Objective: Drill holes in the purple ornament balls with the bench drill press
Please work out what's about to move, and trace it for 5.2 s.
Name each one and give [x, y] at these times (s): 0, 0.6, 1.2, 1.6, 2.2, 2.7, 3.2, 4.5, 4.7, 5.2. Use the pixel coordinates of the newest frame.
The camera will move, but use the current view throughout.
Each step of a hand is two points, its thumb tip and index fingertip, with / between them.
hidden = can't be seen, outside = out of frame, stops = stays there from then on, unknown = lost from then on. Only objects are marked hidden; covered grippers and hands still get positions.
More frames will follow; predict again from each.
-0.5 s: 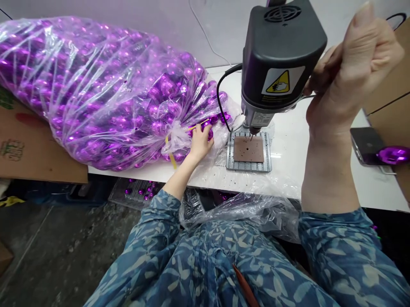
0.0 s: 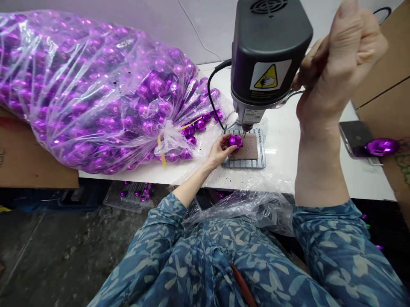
purple ornament ball: [236, 141] [240, 140] [245, 142] [244, 142] [244, 142] [244, 142] [244, 142] hidden hidden hidden
purple ornament ball: hidden hidden hidden [200, 125] [200, 125] [200, 125] [200, 125] [203, 121] [203, 120] [227, 140]
drill press feed lever: [302, 87] [305, 73] [306, 71] [308, 71] [287, 104] [286, 108] [286, 109] [295, 92] stops
left hand: [239, 145]/[233, 135] [243, 146]/[239, 133] [249, 148]/[243, 135] [248, 149]/[243, 136] [248, 148]/[243, 136] [248, 148]/[242, 137] [248, 149]/[242, 136] [209, 121]/[206, 116] [209, 122]/[205, 116] [232, 142]/[224, 134]
right hand: [377, 1]/[323, 58] outside/[320, 39] outside/[320, 41] outside/[321, 45] [332, 86]/[305, 123] [298, 127]/[295, 109] [312, 114]/[297, 133] [357, 26]/[322, 77] [353, 26]/[325, 77] [353, 31]/[327, 77]

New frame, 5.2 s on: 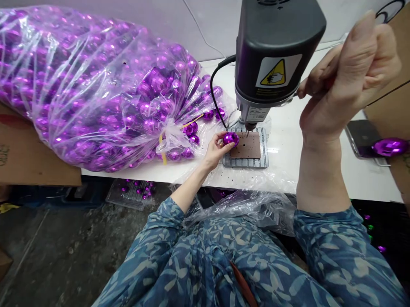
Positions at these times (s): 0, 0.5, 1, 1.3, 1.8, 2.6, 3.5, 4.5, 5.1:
purple ornament ball: [230, 139] [240, 137] [245, 141] [246, 141] [246, 141] [247, 141] [230, 167] hidden hidden
purple ornament ball: [208, 114] [208, 114] [208, 114] [208, 114] [208, 114] [208, 114] [208, 114] [209, 116] [228, 144]
drill press feed lever: [305, 90] [306, 91] [306, 91] [303, 92] [300, 97] [293, 106] [306, 85] [305, 85] [302, 87]
left hand: [235, 141]/[226, 133] [243, 141]/[235, 133] [247, 149]/[243, 134] [249, 149]/[246, 134] [249, 148]/[246, 135] [250, 148]/[245, 135] [238, 171]/[231, 162] [212, 116]/[210, 115] [226, 140]/[226, 138]
right hand: [375, 21]/[338, 73] [392, 26]/[344, 72] [378, 23]/[339, 75] [375, 20]/[342, 73] [362, 49]/[331, 93] [315, 117]/[301, 132] [394, 5]/[342, 65] [380, 11]/[346, 66] [373, 15]/[342, 64]

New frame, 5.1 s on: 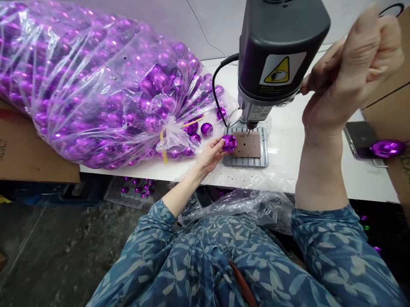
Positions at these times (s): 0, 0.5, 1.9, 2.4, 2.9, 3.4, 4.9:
purple ornament ball: [229, 142] [242, 136] [249, 141] [249, 141] [249, 140] [249, 139] hidden
drill press feed lever: [305, 86] [308, 88] [308, 87] [298, 101] [295, 105] [297, 103] [310, 83]
left hand: [227, 138]/[226, 137] [242, 136]/[233, 133] [252, 147]/[246, 135] [252, 147]/[245, 135] [252, 147]/[245, 136] [252, 147]/[245, 136] [201, 137]/[209, 130]
right hand: [376, 14]/[344, 64] [397, 14]/[343, 65] [393, 14]/[342, 67] [334, 87]/[321, 119] [319, 109]/[307, 131] [324, 104]/[306, 129] outside/[339, 58]

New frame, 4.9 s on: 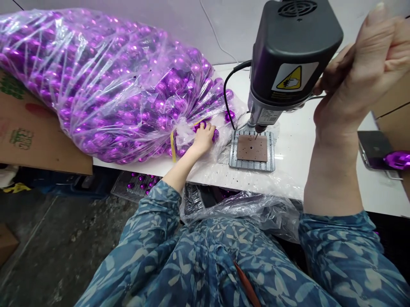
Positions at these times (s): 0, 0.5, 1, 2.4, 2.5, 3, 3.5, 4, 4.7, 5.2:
purple ornament ball: [213, 133] [222, 131] [237, 141] [253, 145] [254, 145] [254, 145] [253, 145] [254, 145] [253, 145] [222, 198]
drill press feed lever: [321, 90] [322, 89] [322, 92] [323, 91] [323, 91] [310, 105] [305, 110] [304, 113] [312, 101] [319, 91]
left hand: [209, 138]/[216, 132] [223, 134]/[221, 121] [239, 138]/[236, 134] [256, 153]/[253, 139] [257, 152]/[253, 139] [258, 151]/[252, 139] [257, 151]/[252, 139] [258, 151]/[252, 139] [258, 151]/[252, 139] [232, 199]/[228, 193]
right hand: [393, 2]/[351, 68] [394, 2]/[353, 66] [402, 7]/[349, 64] [406, 17]/[355, 61] outside/[355, 62] [380, 69]/[328, 114] [348, 105]/[322, 133] [325, 127]/[307, 138] [373, 65]/[333, 107] [390, 17]/[356, 70]

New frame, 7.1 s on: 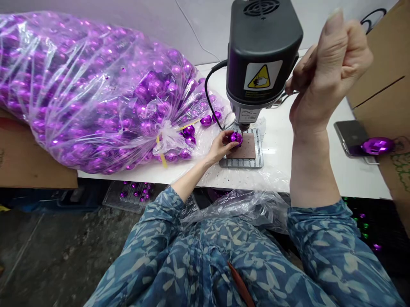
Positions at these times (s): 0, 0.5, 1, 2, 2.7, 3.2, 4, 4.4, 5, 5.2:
purple ornament ball: [235, 138] [242, 143] [241, 142] [241, 142] [240, 142] [220, 173] hidden hidden hidden hidden
purple ornament ball: [206, 121] [206, 121] [206, 121] [206, 121] [206, 121] [206, 121] [205, 115] [201, 117] [228, 138] [232, 136]
drill press feed lever: [290, 88] [290, 88] [287, 97] [281, 108] [281, 108] [289, 86] stops
left hand: [239, 143]/[234, 133] [245, 150]/[243, 135] [246, 150]/[242, 135] [245, 149]/[242, 136] [246, 149]/[243, 135] [229, 178]/[225, 166] [205, 121]/[213, 116] [203, 116]/[200, 109] [232, 139]/[224, 134] [237, 137]/[230, 132]
right hand: [350, 16]/[322, 65] [350, 17]/[323, 63] [332, 44]/[315, 85] [300, 118]/[287, 130] [299, 116]/[291, 130] [348, 8]/[321, 64] [336, 7]/[321, 61] [337, 11]/[323, 62] [339, 11]/[316, 58] [336, 12]/[316, 59]

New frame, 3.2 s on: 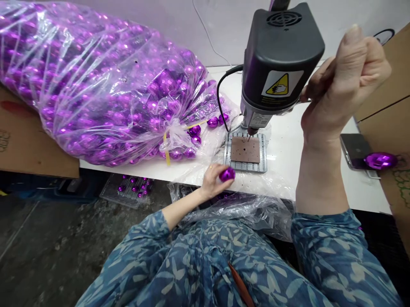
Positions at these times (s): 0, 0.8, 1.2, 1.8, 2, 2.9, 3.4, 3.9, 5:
purple ornament ball: [213, 123] [213, 117] [211, 118] [236, 140] [240, 139] [248, 145] [248, 146] [247, 146] [213, 200]
drill press feed lever: [305, 96] [305, 95] [304, 95] [306, 95] [305, 97] [304, 99] [294, 112] [292, 116] [305, 94]
left hand: [232, 181]/[229, 168] [211, 122]/[219, 118] [212, 117]/[209, 110] [238, 142]/[230, 136] [242, 141]/[235, 135] [253, 153]/[246, 141] [253, 153]/[245, 141] [253, 153]/[245, 141] [222, 202]/[220, 191]
right hand: [375, 30]/[336, 78] [362, 28]/[337, 75] [363, 31]/[339, 76] [364, 32]/[333, 72] [361, 32]/[333, 73] [375, 42]/[337, 82] [340, 99]/[314, 131] [318, 129]/[294, 138] [371, 26]/[332, 78]

